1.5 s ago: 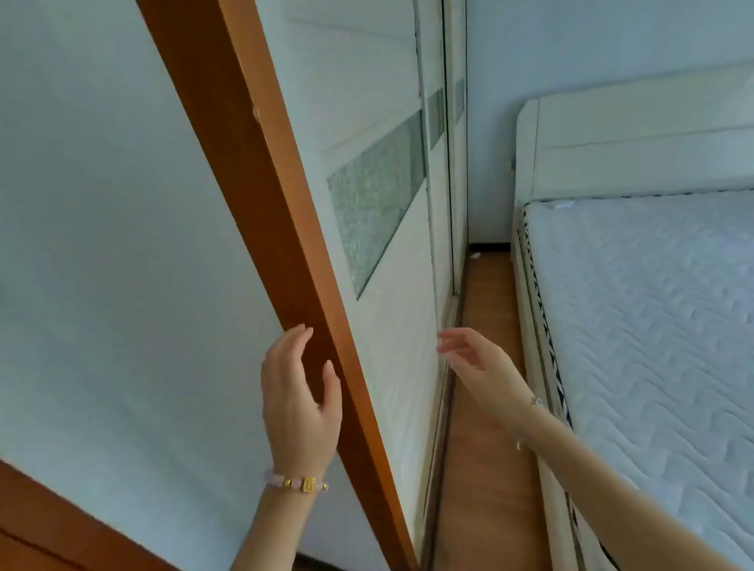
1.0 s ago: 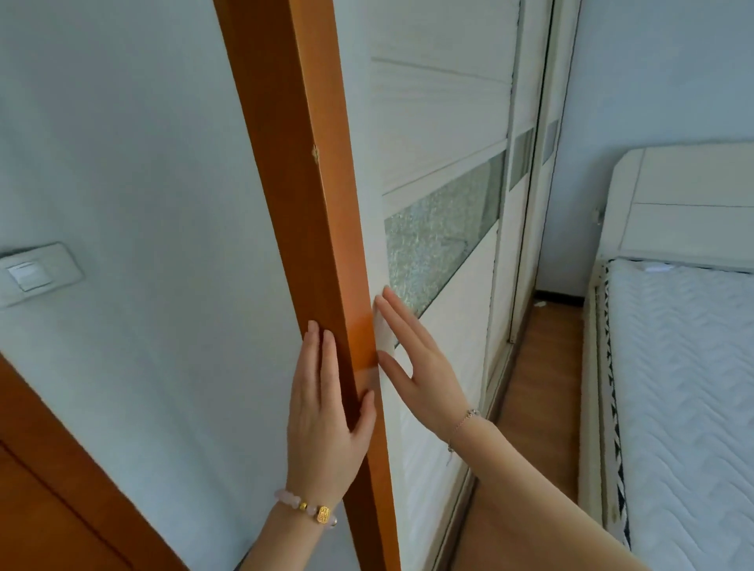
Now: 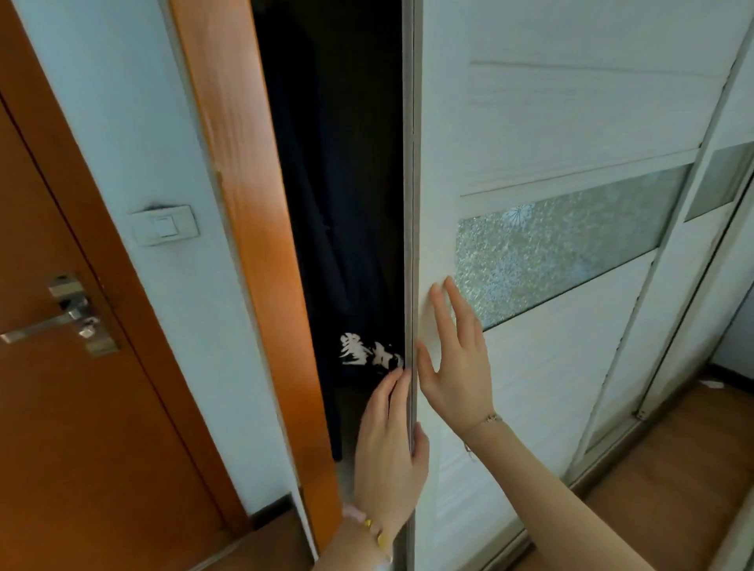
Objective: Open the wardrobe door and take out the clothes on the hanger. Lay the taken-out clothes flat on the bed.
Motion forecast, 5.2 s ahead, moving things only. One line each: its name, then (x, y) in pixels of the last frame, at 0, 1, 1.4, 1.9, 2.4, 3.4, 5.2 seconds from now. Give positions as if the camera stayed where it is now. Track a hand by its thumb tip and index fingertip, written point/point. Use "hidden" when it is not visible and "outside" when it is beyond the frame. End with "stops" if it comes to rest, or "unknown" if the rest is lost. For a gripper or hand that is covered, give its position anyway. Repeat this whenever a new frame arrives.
white sliding wardrobe door: (544, 261) (652, 196) (679, 190) (708, 173) outside outside hidden
gray T-shirt on blue hanger: hidden (476, 200) (476, 200) (476, 200) (476, 200) (429, 146) outside
black drawstring pants on purple hanger: hidden (560, 69) (560, 69) (560, 69) (560, 69) (522, 128) hidden
left hand: (425, 420)/(414, 363) (584, 294)/(577, 285) (622, 281)/(608, 273) (652, 258)/(627, 259) (627, 84)/(642, 71) (497, 50)/(490, 41) outside
right hand: (422, 335)/(436, 284) (573, 266)/(600, 222) (602, 253)/(635, 209) (622, 242)/(653, 201) (596, 64)/(597, 34) (543, 51)/(550, 39) unknown

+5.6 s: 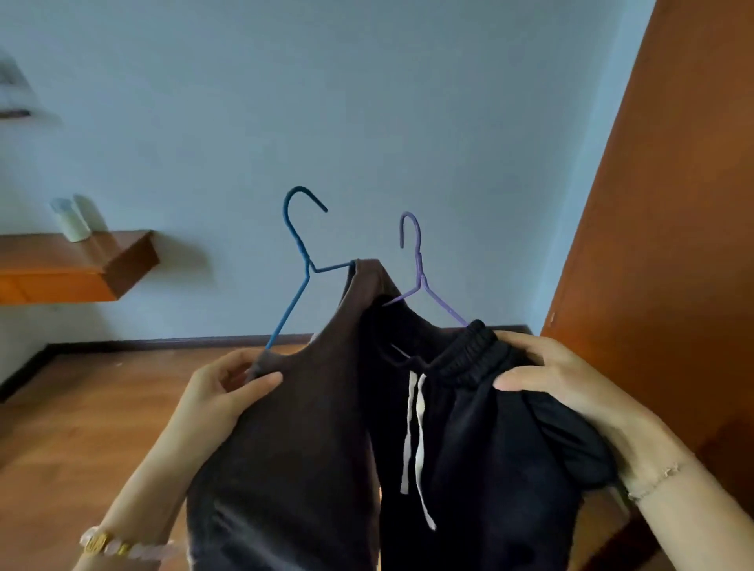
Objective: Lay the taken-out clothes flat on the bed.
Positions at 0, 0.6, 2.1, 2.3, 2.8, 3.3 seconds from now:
gray T-shirt on blue hanger: (289, 459) (224, 379) outside outside outside outside
black drawstring pants on purple hanger: (483, 459) (344, 323) outside outside outside outside
left hand: (279, 375)/(288, 363) (192, 319)/(200, 312) outside outside outside unknown
right hand: (481, 382)/(454, 342) (330, 267)/(320, 261) outside outside outside outside

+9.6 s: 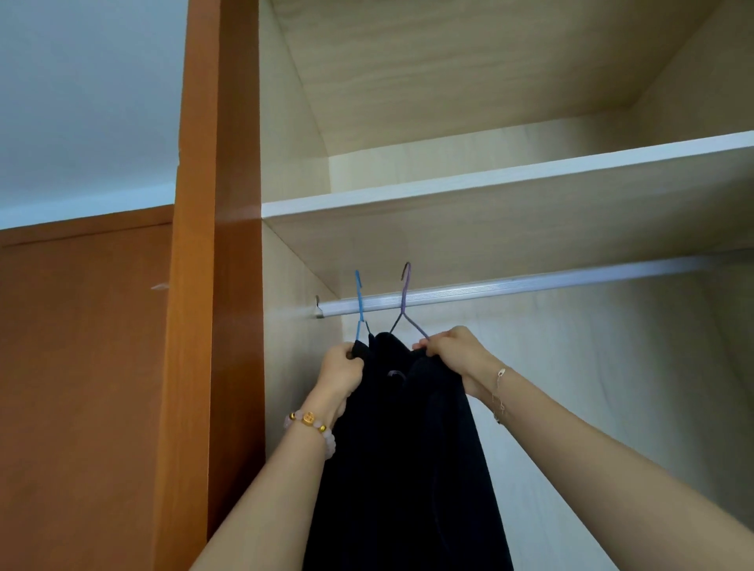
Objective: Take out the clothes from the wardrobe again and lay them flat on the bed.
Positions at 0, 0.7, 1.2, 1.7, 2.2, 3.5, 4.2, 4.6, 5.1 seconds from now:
black Li-Ning T-shirt on blue hanger: (344, 471) outside outside outside hidden hidden hidden hidden hidden
navy shorts on purple hanger: (436, 471) outside hidden hidden hidden hidden hidden hidden hidden
left hand: (355, 368)/(373, 359) outside outside unknown
right hand: (430, 353)/(416, 355) outside outside unknown

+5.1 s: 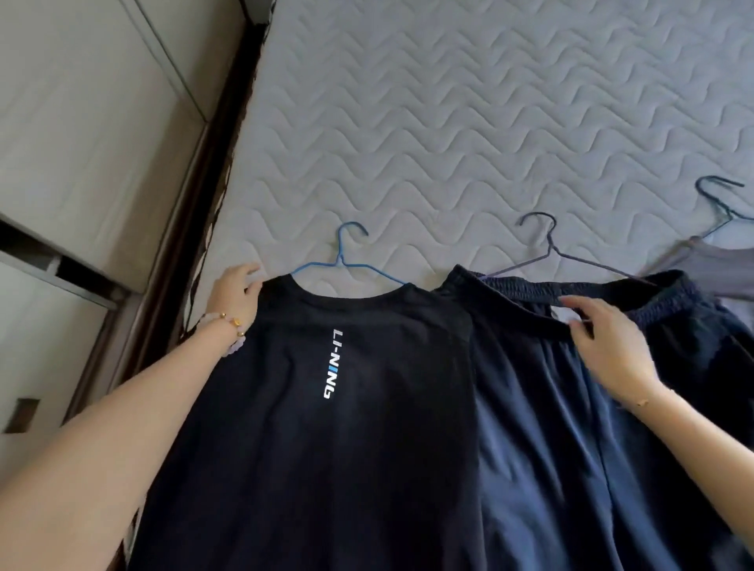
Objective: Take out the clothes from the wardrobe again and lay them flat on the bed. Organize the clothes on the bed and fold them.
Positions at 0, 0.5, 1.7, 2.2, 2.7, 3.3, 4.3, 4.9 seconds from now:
black Li-Ning T-shirt on blue hanger: (318, 447) (316, 517) (308, 516) (305, 485) (269, 472) (294, 486) (338, 452) (368, 460)
navy shorts on purple hanger: (601, 436) (633, 453) stops
left hand: (253, 283)/(255, 269) outside outside (171, 409)/(171, 406) (23, 385)/(28, 381) (226, 353)/(239, 337) (396, 278)/(406, 283) (408, 277)/(416, 280)
right hand: (572, 325)/(560, 303) (477, 559)/(476, 534) outside (197, 362)/(187, 336) (226, 324)/(223, 322) (450, 375)/(445, 351) (463, 367)/(463, 373) (512, 343)/(531, 359)

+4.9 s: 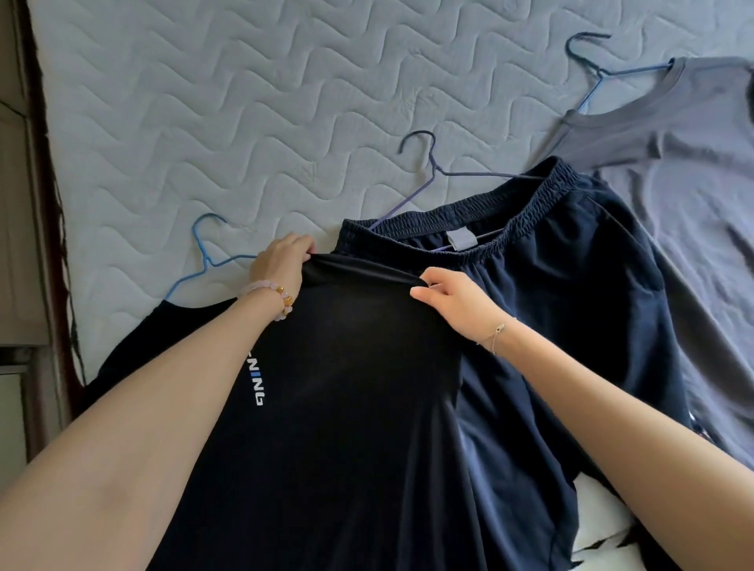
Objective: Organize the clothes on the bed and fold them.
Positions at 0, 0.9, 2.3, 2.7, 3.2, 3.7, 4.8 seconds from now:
black Li-Ning T-shirt on blue hanger: (306, 447) (280, 463) (288, 488) (292, 478) (294, 454) (298, 450) (260, 469)
left hand: (298, 250)/(309, 249) (356, 337)/(373, 331) (275, 339)/(283, 314) (332, 308)/(339, 288) (315, 259)/(330, 253) (381, 271)/(378, 275) (394, 390)/(394, 373)
right hand: (409, 289)/(428, 300) (394, 376)/(387, 355) (495, 328)/(495, 320) (491, 340)/(492, 328) (497, 282)/(489, 290) (501, 274)/(495, 283) (577, 399)/(571, 383)

